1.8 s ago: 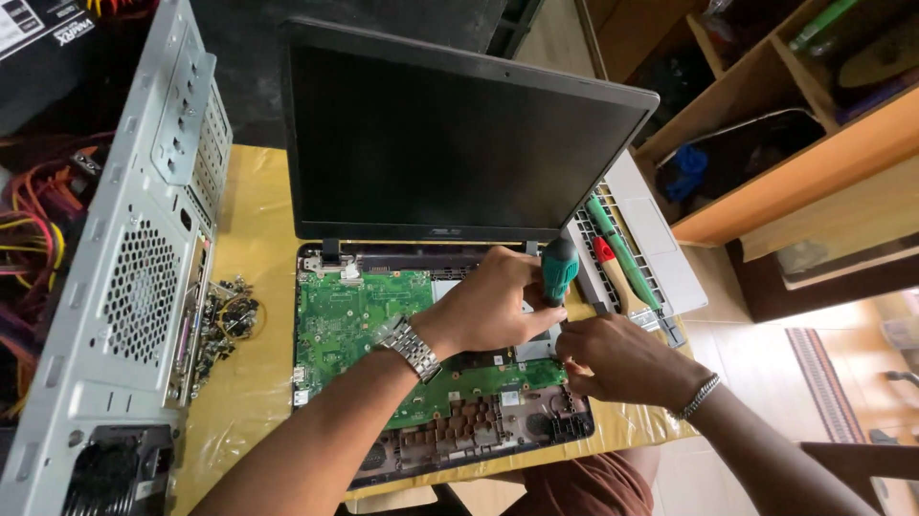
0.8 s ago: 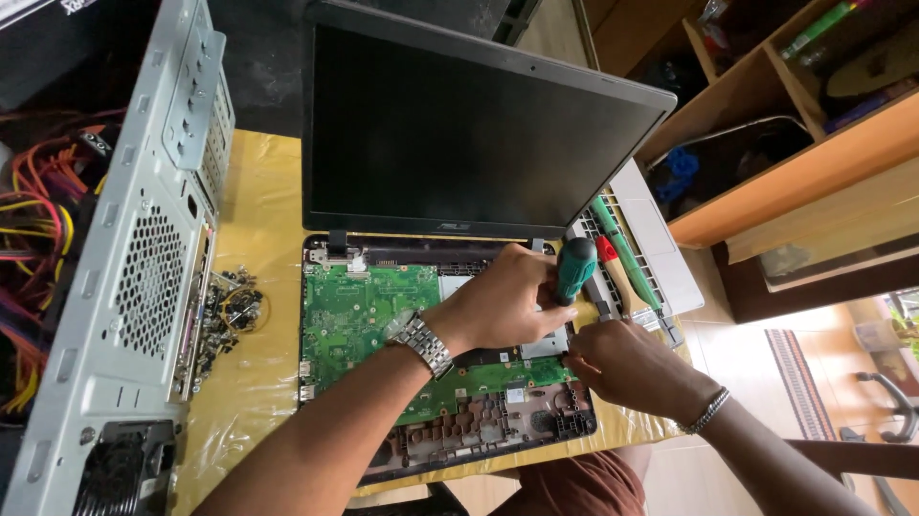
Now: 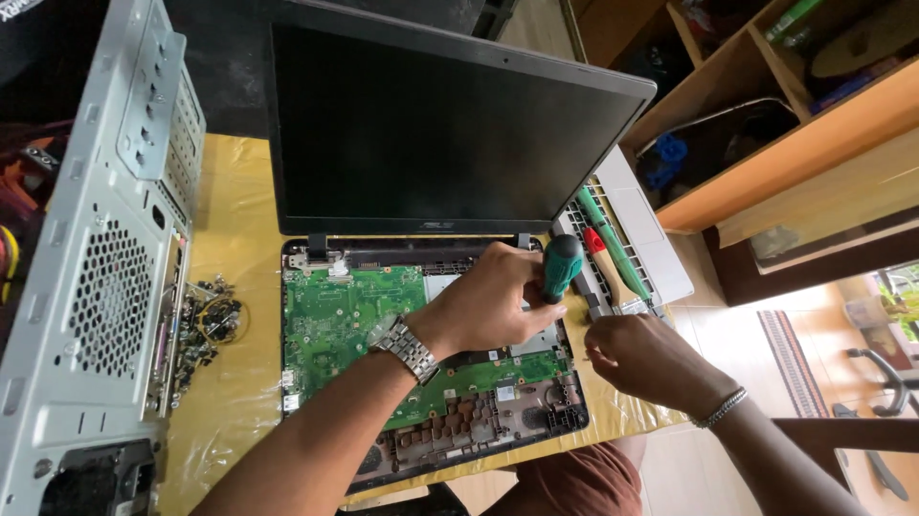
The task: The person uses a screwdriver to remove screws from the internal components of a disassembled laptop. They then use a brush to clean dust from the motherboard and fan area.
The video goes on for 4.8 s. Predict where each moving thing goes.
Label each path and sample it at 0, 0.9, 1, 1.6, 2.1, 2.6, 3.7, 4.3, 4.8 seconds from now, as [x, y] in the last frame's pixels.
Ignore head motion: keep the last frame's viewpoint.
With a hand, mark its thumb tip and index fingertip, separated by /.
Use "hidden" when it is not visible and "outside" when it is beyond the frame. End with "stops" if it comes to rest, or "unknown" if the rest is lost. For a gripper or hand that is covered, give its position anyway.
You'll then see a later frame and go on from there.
green and black screwdriver: [560, 267] [577, 259] [576, 246] [614, 221] [612, 229] [611, 216] [587, 223] [590, 221] [552, 189]
left hand: [557, 305]/[537, 320] [591, 306]/[580, 300] [585, 284]/[576, 287] [511, 270]/[509, 271] [528, 366]/[516, 283] [528, 340]/[517, 281] [474, 272]/[467, 291] stops
right hand: [590, 358]/[592, 356] [562, 310]/[570, 248] [558, 276]/[569, 238] [594, 249]/[662, 200] [589, 243]/[643, 211] [587, 228]/[641, 197] [561, 241]/[626, 205] [563, 240]/[629, 201] [525, 200]/[552, 153]

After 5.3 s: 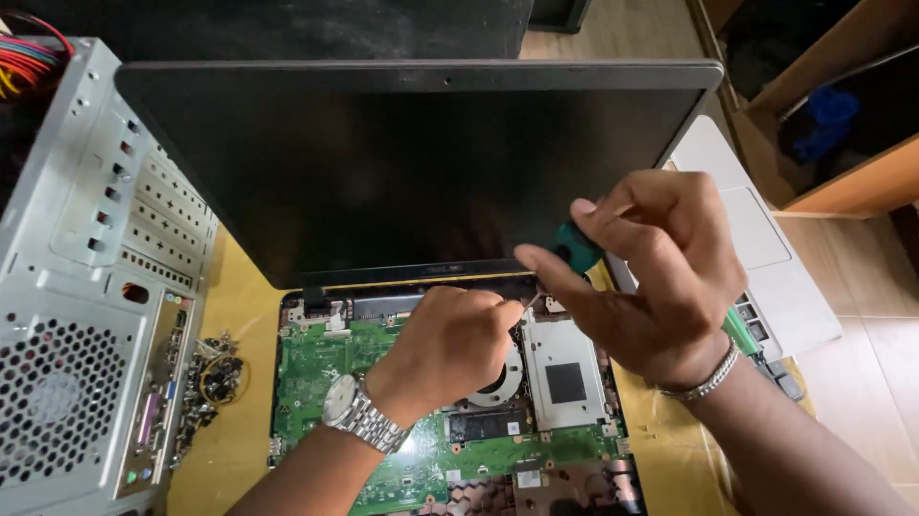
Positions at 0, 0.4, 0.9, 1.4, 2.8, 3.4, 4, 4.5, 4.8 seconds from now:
green and black screwdriver: [573, 249] [577, 246] [569, 240] [575, 247] [563, 251] [566, 242] [565, 253] [559, 270] [557, 261]
left hand: [486, 328]/[475, 354] [493, 313]/[482, 347] [539, 302]/[547, 288] [534, 302]/[544, 295] [539, 301]/[530, 320] [535, 302]/[543, 289] [543, 304]/[551, 294] [549, 307]/[537, 294] [549, 324]/[564, 280]
right hand: [523, 244]/[585, 213] [559, 276]/[565, 204] [614, 225]/[566, 189] [621, 228]/[580, 196] [563, 270]/[549, 195] [571, 235]/[562, 195] [555, 253]/[554, 212] [592, 277]/[548, 238] [580, 282]/[546, 221]

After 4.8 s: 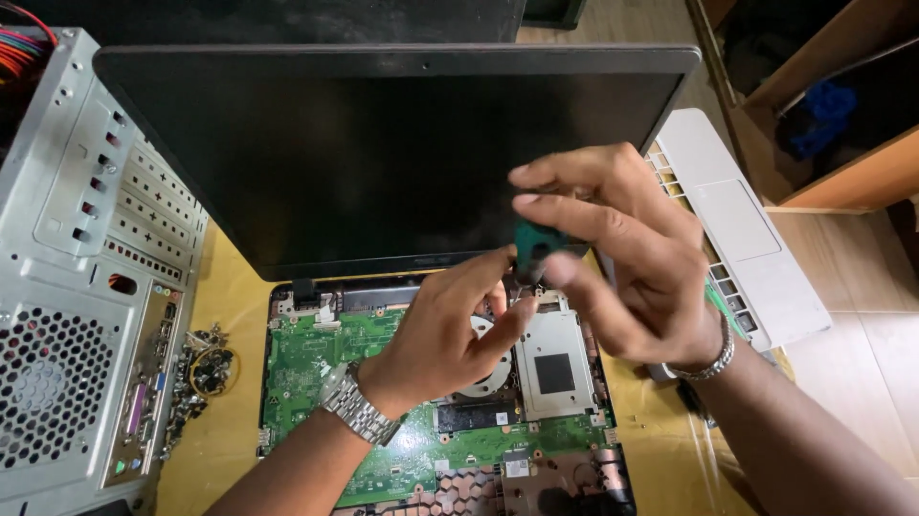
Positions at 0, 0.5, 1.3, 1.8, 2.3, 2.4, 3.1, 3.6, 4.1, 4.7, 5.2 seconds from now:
green and black screwdriver: [534, 247] [539, 253] [539, 240] [546, 240] [535, 250] [538, 253] [542, 247] [542, 248] [457, 178] [485, 196] [482, 198]
left hand: [531, 311]/[549, 269] [529, 294]/[527, 274] [525, 288]/[537, 272] [529, 293]/[522, 314] [530, 303]/[504, 323] [528, 300]/[511, 319] [528, 297]/[515, 310] [524, 291]/[498, 325] [492, 265]/[494, 240] [499, 264]/[503, 259] [504, 264]/[506, 257]
right hand: [556, 266]/[524, 208] [571, 260]/[524, 208] [569, 243]/[526, 186] [580, 240]/[534, 190] [532, 260]/[528, 198] [549, 261]/[535, 208] [552, 257]/[537, 203] [553, 258]/[539, 203] [536, 282]/[538, 305] [517, 300]/[517, 299] [518, 296]/[520, 305]

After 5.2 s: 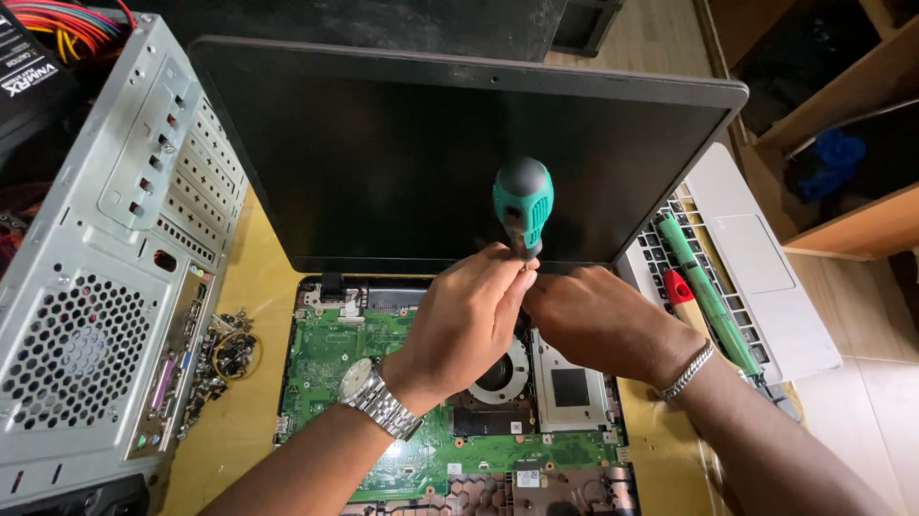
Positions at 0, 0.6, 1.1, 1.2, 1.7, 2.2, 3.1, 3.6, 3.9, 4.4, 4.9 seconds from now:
green and black screwdriver: [523, 209] [509, 206] [512, 208] [511, 208] [513, 208] [514, 209] [502, 195] [503, 205] [518, 212] [531, 193] [588, 233]
left hand: [540, 274]/[540, 268] [538, 272]/[539, 262] [540, 273]/[540, 264] [540, 272]/[540, 263] [539, 273]/[540, 262] [540, 274]/[540, 261] [532, 270]/[536, 263] [546, 279]/[545, 269] [542, 284]/[533, 300] [536, 289]/[542, 283] [544, 305]/[545, 305]
right hand: [541, 308]/[542, 317] [540, 305]/[539, 309] [544, 304]/[537, 306] [541, 303]/[535, 305] [544, 302]/[532, 304] [543, 303]/[539, 308] [536, 310]/[539, 312] [628, 358]/[634, 352] [659, 416]/[654, 432] [679, 393]/[675, 421] [550, 291]/[646, 193]

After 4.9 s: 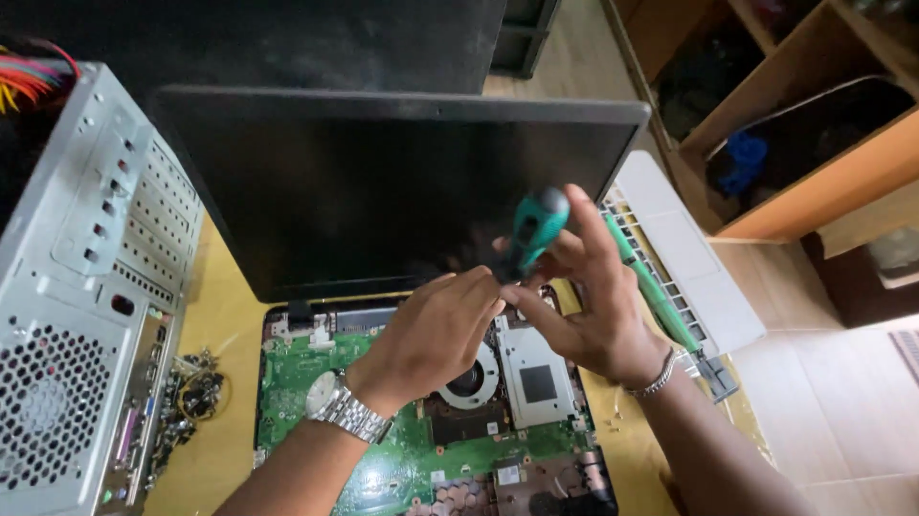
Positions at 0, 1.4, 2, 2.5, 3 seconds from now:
green and black screwdriver: [533, 236] [497, 218] [494, 212] stops
left hand: [502, 307]/[504, 306] [494, 293]/[492, 299] [497, 288]/[493, 296] [497, 290]/[495, 295] [492, 299]/[496, 295]
right hand: [505, 292]/[574, 197] [531, 332]/[528, 327] [529, 335]/[530, 324] [535, 334]/[521, 321] [556, 348]/[534, 329]

